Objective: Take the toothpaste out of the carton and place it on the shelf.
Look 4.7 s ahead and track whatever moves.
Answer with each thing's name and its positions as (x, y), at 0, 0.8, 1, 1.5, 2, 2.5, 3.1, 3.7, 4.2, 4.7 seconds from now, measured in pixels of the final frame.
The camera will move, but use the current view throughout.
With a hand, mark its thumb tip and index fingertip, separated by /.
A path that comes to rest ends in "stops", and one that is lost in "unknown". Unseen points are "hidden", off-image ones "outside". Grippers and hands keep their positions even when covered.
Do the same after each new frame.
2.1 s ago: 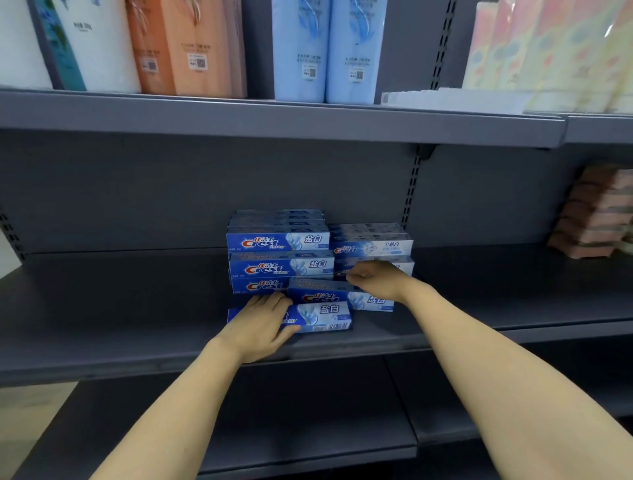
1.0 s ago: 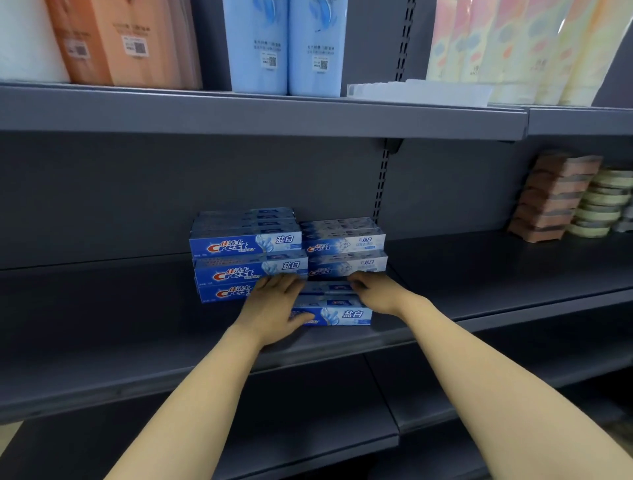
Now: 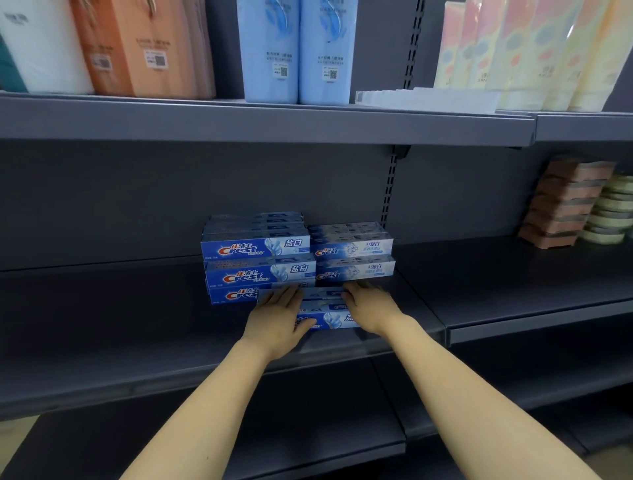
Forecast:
blue Crest toothpaste box: (313, 318) (266, 319) (260, 317) (264, 314) (262, 314) (269, 312) (267, 285) (264, 282) (257, 262) (255, 254)
blue Crest toothpaste box: (316, 304) (270, 304) stops
left hand: (315, 313)/(303, 281) (258, 344)/(245, 313) (261, 316)/(250, 286) (264, 307)/(254, 275) (255, 315)/(232, 278) (236, 314)/(209, 288) (236, 289)/(207, 277) (234, 288)/(209, 285) (221, 262)/(199, 262) (221, 254)/(202, 253)
right hand: (344, 290)/(343, 285) (293, 287)/(300, 285) (289, 285)/(296, 281) (294, 283)/(299, 282) (308, 281)/(314, 277) (307, 310)/(317, 282) (308, 274)/(313, 272) (303, 288)/(317, 254) (302, 259)/(313, 243) (298, 251)/(308, 242)

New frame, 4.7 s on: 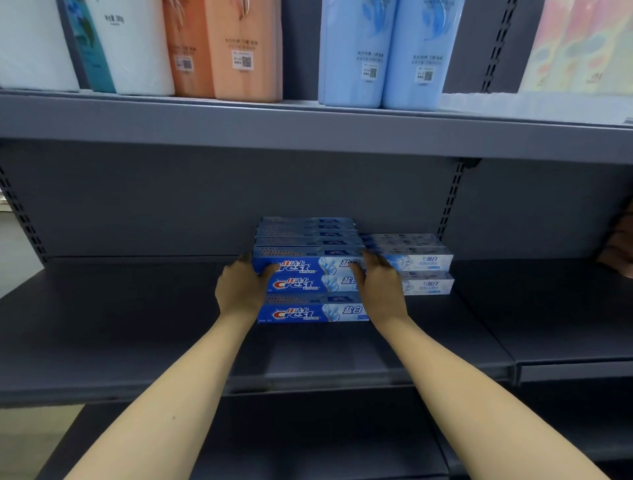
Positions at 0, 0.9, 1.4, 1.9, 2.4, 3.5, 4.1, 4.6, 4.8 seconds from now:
left hand: (274, 260)/(255, 256) (291, 297)/(254, 273) (285, 299)/(267, 290) (285, 298)/(267, 283) (284, 305)/(253, 282) (283, 304)/(262, 285) (287, 325)/(248, 286) (314, 366)/(270, 333) (315, 359)/(274, 326)
right hand: (353, 262)/(363, 253) (352, 288)/(387, 256) (355, 294)/(361, 294) (356, 294)/(360, 296) (351, 310)/(367, 290) (348, 307)/(368, 269) (392, 325)/(410, 284) (421, 353)/(436, 323) (410, 343)/(427, 314)

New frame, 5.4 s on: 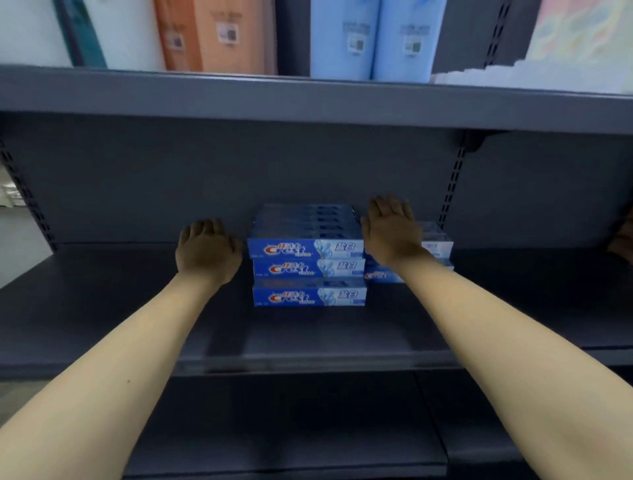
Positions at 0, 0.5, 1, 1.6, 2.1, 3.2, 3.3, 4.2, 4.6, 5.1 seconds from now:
left hand: (230, 233)/(212, 221) (245, 249)/(239, 218) (244, 229)/(239, 212) (261, 235)/(256, 203) (256, 215)/(275, 222) (248, 227)/(280, 237) (248, 227)/(279, 236) (271, 204)/(274, 199) (341, 219)/(337, 202) (437, 260)/(415, 222)
right hand: (367, 216)/(374, 197) (308, 211)/(317, 200) (304, 211)/(311, 202) (283, 222)/(287, 208) (274, 225)/(278, 211) (274, 225)/(278, 212) (274, 226)/(278, 211) (287, 218)/(291, 206) (355, 218)/(357, 202) (446, 260)/(455, 228)

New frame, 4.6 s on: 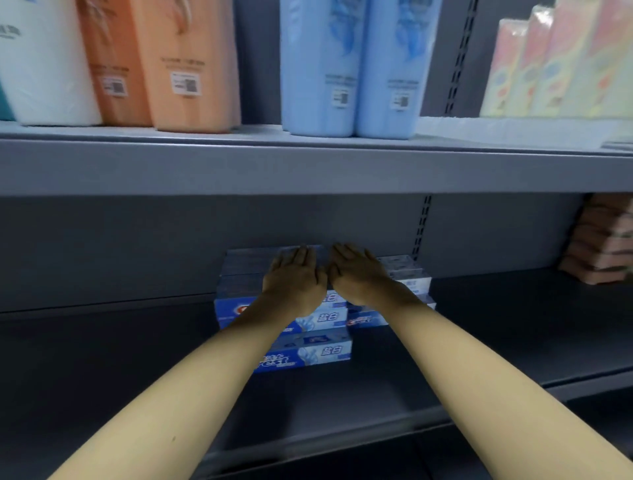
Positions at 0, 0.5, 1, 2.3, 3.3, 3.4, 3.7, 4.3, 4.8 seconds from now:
left hand: (316, 267)/(309, 246) (419, 302)/(392, 261) (419, 315)/(387, 256) (418, 311)/(392, 255) (394, 321)/(379, 255) (388, 318)/(375, 258) (390, 314)/(378, 253) (314, 325)/(290, 244) (278, 323)/(275, 257)
right hand: (331, 263)/(330, 244) (425, 298)/(430, 263) (420, 322)/(417, 275) (418, 318)/(404, 267) (409, 316)/(399, 254) (403, 312)/(395, 257) (399, 316)/(392, 257) (330, 318)/(321, 252) (295, 316)/(293, 260)

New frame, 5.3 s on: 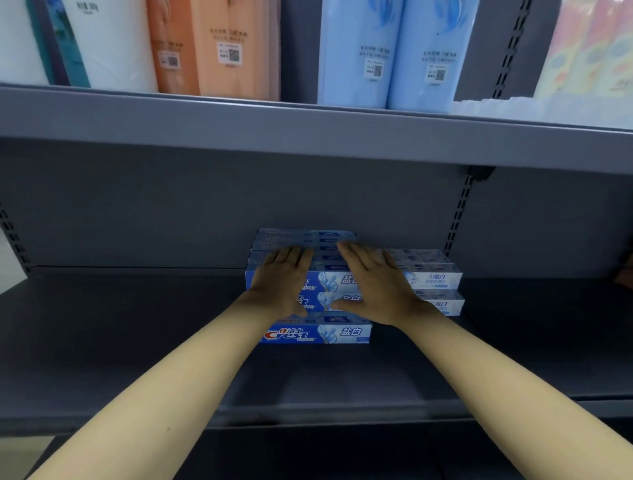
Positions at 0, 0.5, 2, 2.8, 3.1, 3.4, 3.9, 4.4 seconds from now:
left hand: (309, 307)/(309, 240) (331, 317)/(317, 240) (310, 306)/(259, 248) (299, 324)/(248, 264) (297, 312)/(232, 260) (301, 315)/(240, 261) (296, 319)/(240, 273) (298, 308)/(243, 268)
right hand: (326, 300)/(341, 239) (349, 350)/(365, 287) (337, 306)/(380, 262) (333, 323)/(378, 268) (335, 324)/(373, 281) (332, 329)/(370, 284) (338, 319)/(375, 267) (336, 323)/(372, 278)

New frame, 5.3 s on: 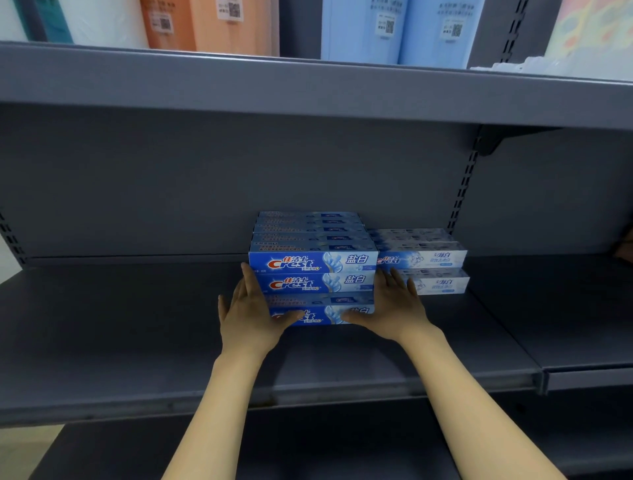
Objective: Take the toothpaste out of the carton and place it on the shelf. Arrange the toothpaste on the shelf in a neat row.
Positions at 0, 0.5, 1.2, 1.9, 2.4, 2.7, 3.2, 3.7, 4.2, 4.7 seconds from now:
left hand: (300, 303)/(239, 257) (282, 313)/(239, 281) (286, 310)/(260, 288) (289, 305)/(232, 273) (330, 291)/(291, 223) (319, 299)/(293, 230) (323, 296)/(293, 228) (393, 359)/(356, 274) outside outside
right hand: (340, 311)/(374, 263) (349, 318)/(374, 287) (349, 314)/(371, 284) (347, 319)/(381, 282) (336, 301)/(361, 225) (338, 304)/(353, 232) (337, 305)/(356, 229) (372, 369)/(402, 277) outside/(485, 455) outside

